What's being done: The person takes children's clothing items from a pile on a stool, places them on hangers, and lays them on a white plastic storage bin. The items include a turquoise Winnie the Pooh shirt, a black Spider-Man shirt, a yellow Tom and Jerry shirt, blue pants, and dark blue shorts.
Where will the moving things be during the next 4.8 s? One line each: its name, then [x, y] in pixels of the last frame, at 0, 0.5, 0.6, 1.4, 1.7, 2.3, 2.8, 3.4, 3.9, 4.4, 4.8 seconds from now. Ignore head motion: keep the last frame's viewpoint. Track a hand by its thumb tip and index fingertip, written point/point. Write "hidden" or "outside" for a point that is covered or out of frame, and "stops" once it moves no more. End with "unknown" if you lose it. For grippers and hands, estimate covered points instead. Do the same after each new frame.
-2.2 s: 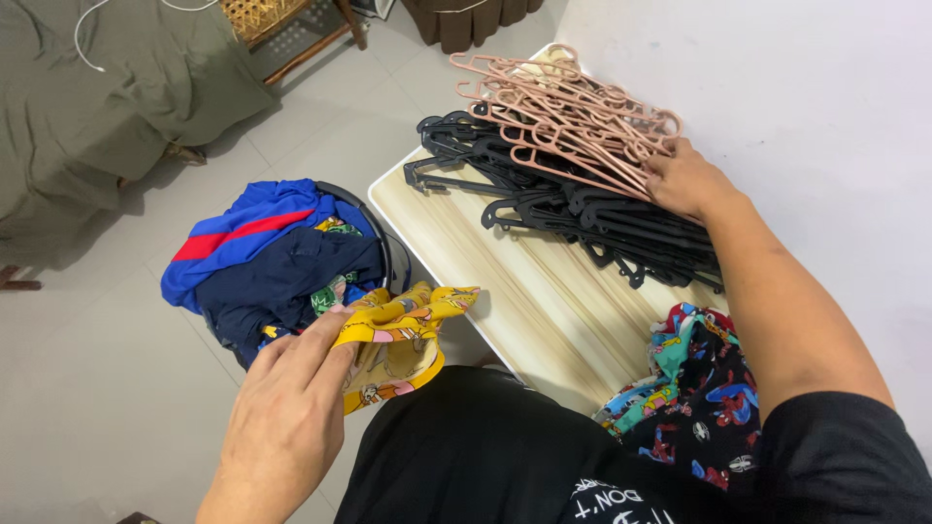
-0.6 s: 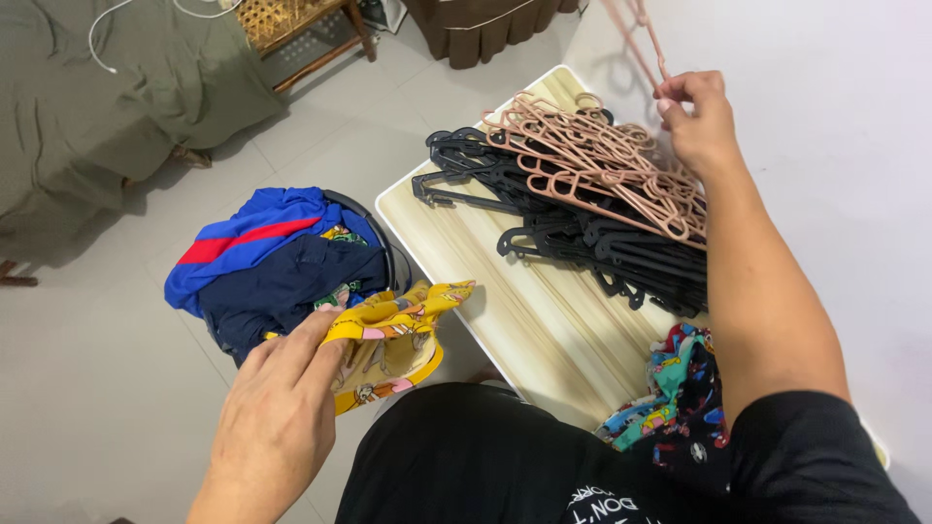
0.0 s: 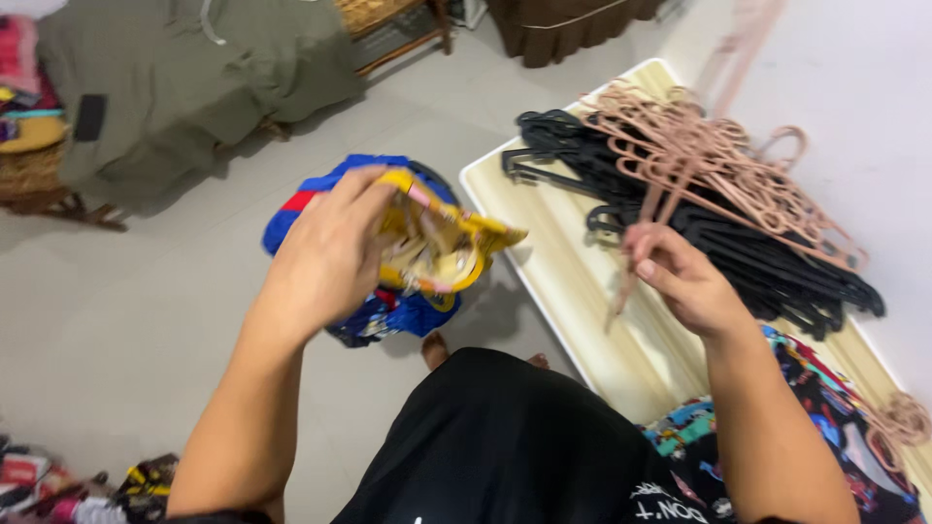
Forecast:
yellow Tom and Jerry shirt: [437, 240] [383, 229] [380, 226] [454, 306] [411, 298] [344, 300] [373, 280] [370, 272] [371, 288] [407, 269] [418, 261]
pink plastic hanger: [687, 153] [611, 195] [610, 193] [521, 223] [506, 226] [427, 229] [404, 211] [364, 225] [405, 246] [509, 207] [556, 195]
left hand: [373, 236]/[399, 186] [334, 221]/[351, 148] [344, 214]/[355, 142] [471, 279]/[477, 212] [444, 249]/[425, 236] [349, 243]/[327, 242] [313, 254]/[304, 238] [302, 256]/[292, 246] [346, 276]/[331, 266] [267, 244]/[247, 239] [235, 221]/[211, 209]
right hand: [637, 268]/[636, 256] [695, 270]/[686, 260] [699, 276]/[688, 259] [571, 280]/[565, 265] [561, 275]/[551, 262] [514, 317]/[499, 303] [504, 232]/[503, 226] [507, 305]/[507, 275] [493, 265]/[465, 238] [598, 235]/[590, 219] [650, 233]/[649, 216]

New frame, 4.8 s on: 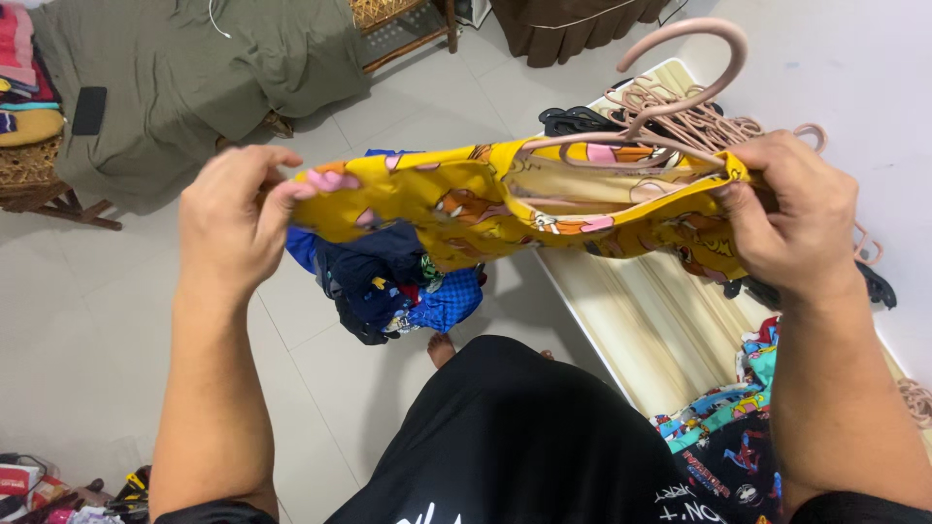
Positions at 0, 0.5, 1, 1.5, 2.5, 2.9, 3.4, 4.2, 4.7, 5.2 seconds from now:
yellow Tom and Jerry shirt: [502, 211] [564, 212] [559, 222] [649, 217] outside [866, 479] [813, 458] [800, 391] stops
pink plastic hanger: [626, 148] [573, 130] [577, 138] [796, 173] outside outside outside [924, 378] hidden hidden
blue pants with red stripes: [301, 245] [301, 245] [301, 245] [301, 245] [301, 245] [301, 245] [301, 245] [301, 245] [301, 245] [266, 163]
left hand: [320, 175]/[293, 164] [423, 170]/[406, 155] [422, 166]/[390, 150] [472, 122]/[462, 96] outside [895, 349]/[880, 339] [843, 332]/[853, 320] [401, 268]/[396, 259] [347, 268]/[317, 243] [319, 225]/[307, 209]
right hand: [729, 177]/[730, 159] [706, 212]/[728, 150] [810, 220]/[813, 172] [904, 253]/[893, 266] outside outside outside [665, 294]/[662, 280] [451, 282]/[448, 271] [427, 279]/[422, 263]

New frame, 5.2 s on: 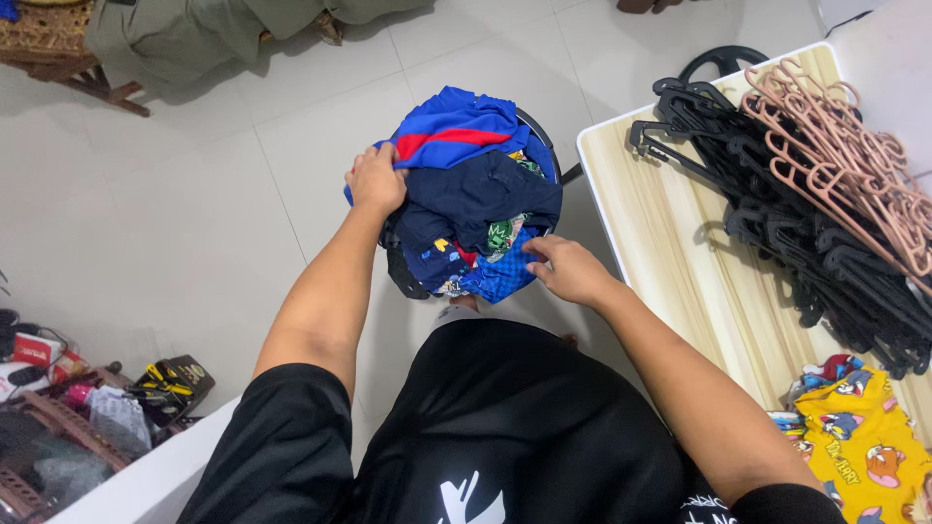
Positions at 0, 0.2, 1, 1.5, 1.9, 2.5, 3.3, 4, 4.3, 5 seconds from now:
blue pants with red stripes: [451, 131] [458, 128] [461, 151] [540, 253] [755, 252] [787, 415] [598, 373] [621, 345] [621, 328] [590, 340]
left hand: [405, 176]/[394, 156] [408, 157]/[401, 151] [451, 210]/[447, 214] [564, 422]/[555, 408] [724, 516]/[720, 487] outside/[796, 463] [637, 450]/[623, 426] [589, 412]/[590, 381] [571, 357]/[551, 340] [554, 342]/[538, 302]
right hand: [530, 268]/[525, 248] [527, 259]/[521, 235] [508, 260]/[494, 212] [676, 153]/[603, 140] [830, 237]/[822, 177] [831, 459]/[805, 361] [668, 406]/[661, 333] [720, 324]/[692, 303] [769, 331]/[743, 302] [737, 382]/[728, 380]

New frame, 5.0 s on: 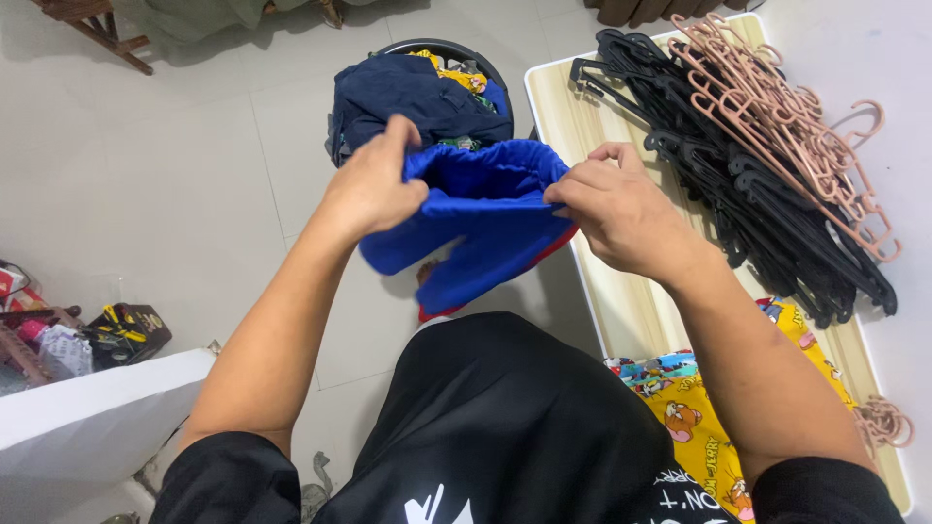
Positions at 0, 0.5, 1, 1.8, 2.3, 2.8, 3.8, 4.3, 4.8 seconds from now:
blue pants with red stripes: [473, 218] [535, 196] [506, 202] [588, 204] [578, 210] [556, 216] [548, 143] [503, 136] [483, 100]
pink plastic hanger: hidden hidden hidden [884, 120] [884, 120] [864, 111] outside outside outside
left hand: [417, 184]/[408, 148] [438, 195]/[471, 178] [436, 140]/[419, 141] [486, 169]/[512, 159] [532, 191]/[545, 172] [500, 200]/[511, 182] [483, 101]/[518, 66] [514, 70]/[556, 51] outside
right hand: [565, 211]/[551, 200] [634, 186]/[614, 176] [615, 296]/[608, 278] [678, 266]/[693, 258] [840, 176]/[849, 159] [833, 180]/[824, 178] [757, 156]/[753, 148] [674, 128]/[675, 134] [730, 106]/[725, 106]

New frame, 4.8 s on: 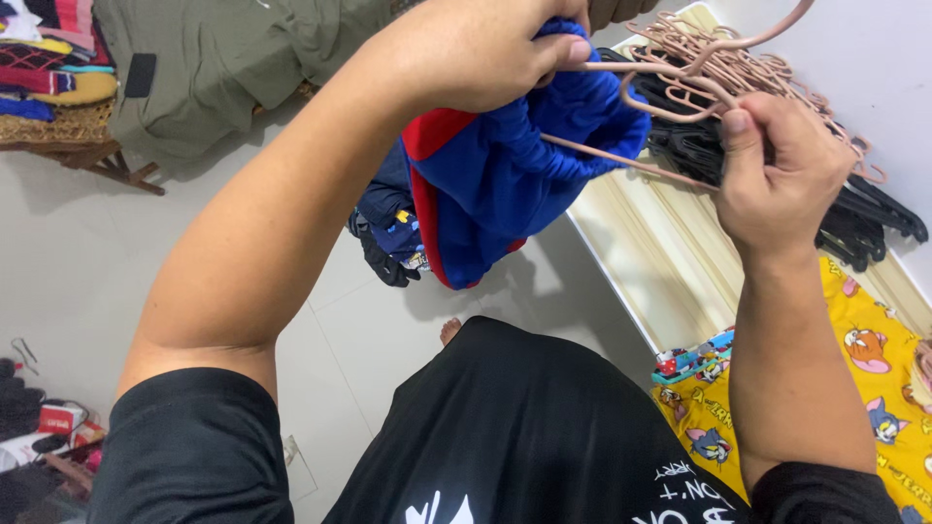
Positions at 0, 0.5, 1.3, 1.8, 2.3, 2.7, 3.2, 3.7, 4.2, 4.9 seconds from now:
blue pants with red stripes: [510, 167] [527, 200] [499, 197] [502, 201] [514, 198] [523, 209] [517, 193] [543, 146] [569, 148] [559, 157]
pink plastic hanger: [663, 102] [670, 83] [520, 122] [512, 121] [488, 119] [484, 131] [512, 90] [616, 77] [637, 33] [584, 38]
left hand: [577, 54]/[566, 48] [603, 100]/[599, 88] [477, 155]/[487, 136] [469, 165]/[504, 137] [479, 153]/[475, 135] [476, 173]/[504, 147] [498, 142]/[510, 69] [376, 32]/[376, 39] [469, 132]/[448, 73] [410, 87]/[393, 76]
right hand: [742, 116]/[737, 116] [672, 147]/[688, 131] [678, 160]/[669, 143] [651, 187]/[638, 161] [662, 170]/[652, 140] [661, 191]/[650, 171] [626, 170]/[636, 124] [711, 138]/[712, 112] [729, 125]/[735, 113] [819, 145]/[824, 144]

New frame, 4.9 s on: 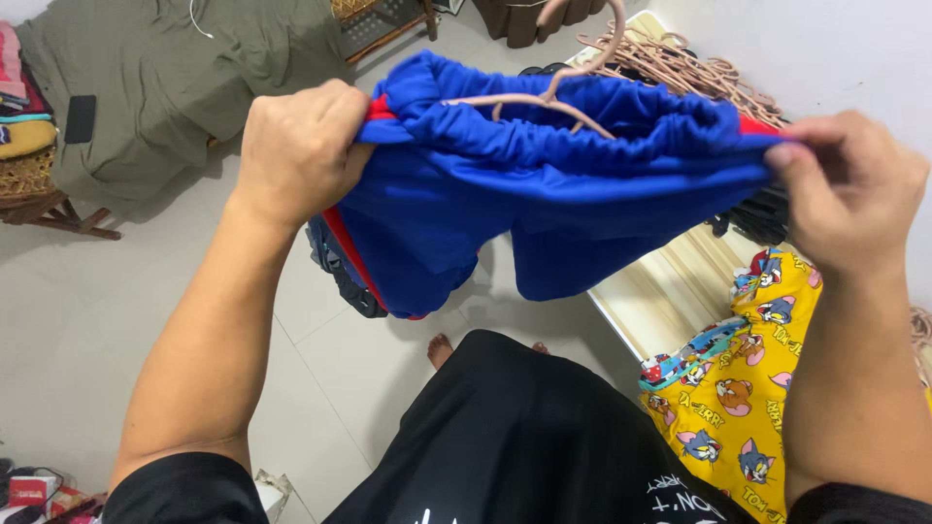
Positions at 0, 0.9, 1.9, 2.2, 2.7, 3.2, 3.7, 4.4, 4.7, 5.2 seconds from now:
blue pants with red stripes: [532, 182] [574, 234] [900, 360] outside outside [890, 440] [817, 418] [799, 410] [812, 404] [803, 426]
pink plastic hanger: [546, 106] [651, 160] hidden hidden hidden outside outside [930, 352] stops
left hand: [376, 126]/[356, 118] [479, 155]/[522, 117] [856, 189]/[887, 116] [742, 434]/[767, 424] [701, 520]/[700, 513] [695, 369]/[711, 363] [655, 415]/[657, 405] [664, 399]/[653, 390] [669, 396]/[654, 389] [651, 416]/[634, 409]
right hand: [779, 151]/[784, 149] [719, 210]/[729, 190] outside outside outside outside outside outside outside outside

